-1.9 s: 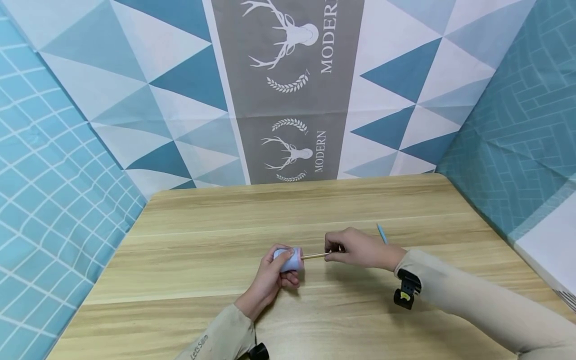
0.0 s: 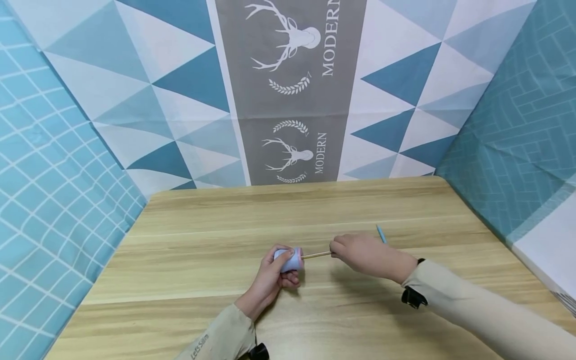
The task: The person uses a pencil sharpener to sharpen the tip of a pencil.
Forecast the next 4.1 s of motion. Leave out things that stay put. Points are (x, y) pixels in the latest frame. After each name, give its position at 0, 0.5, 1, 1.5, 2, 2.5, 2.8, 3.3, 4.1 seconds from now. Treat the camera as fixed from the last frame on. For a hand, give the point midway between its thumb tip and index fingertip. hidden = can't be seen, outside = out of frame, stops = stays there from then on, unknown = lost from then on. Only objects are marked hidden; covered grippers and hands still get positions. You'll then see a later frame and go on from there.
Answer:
right hand: (328, 256) (322, 262) (325, 259) (325, 256) (318, 257) (323, 259) (318, 257) (314, 258) (315, 264)

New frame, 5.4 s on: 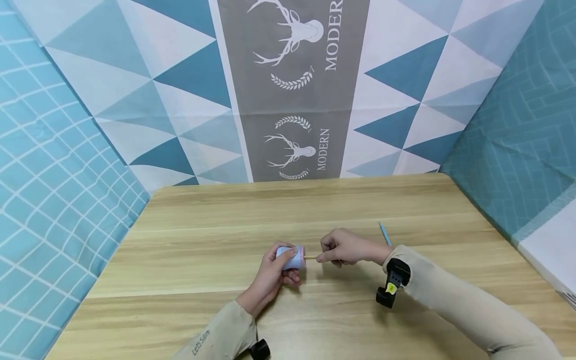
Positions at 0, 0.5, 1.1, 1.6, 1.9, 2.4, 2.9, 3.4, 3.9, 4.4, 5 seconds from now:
tan wooden pencil: (332, 256) (331, 256) (339, 258) (368, 235) (395, 221) (410, 236) (411, 240) stops
blue pencil: (392, 247) (392, 247) (392, 247) (392, 247) (392, 247) (392, 247) (392, 247) (392, 247) (389, 249) (391, 244) (365, 240)
right hand: (321, 264) (325, 265) (333, 263) (353, 227) (383, 213) (400, 228) (402, 234) (395, 236) (385, 254) (382, 242) (356, 243)

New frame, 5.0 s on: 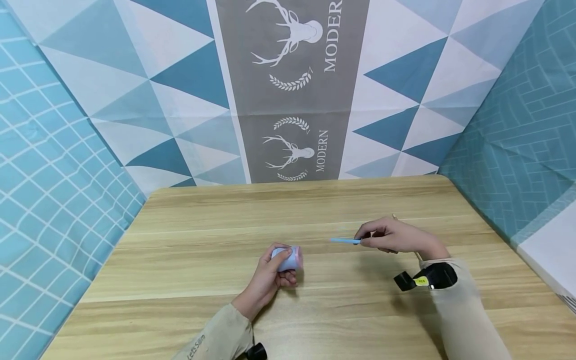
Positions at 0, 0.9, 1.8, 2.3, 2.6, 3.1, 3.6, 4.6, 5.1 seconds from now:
blue pencil: (365, 243) (328, 256) (325, 255) (328, 260) (328, 256) (327, 256) (326, 257) (328, 264) (326, 253)
right hand: (356, 246) (314, 261) (311, 259) (317, 263) (318, 260) (310, 262) (313, 259) (311, 265) (315, 260)

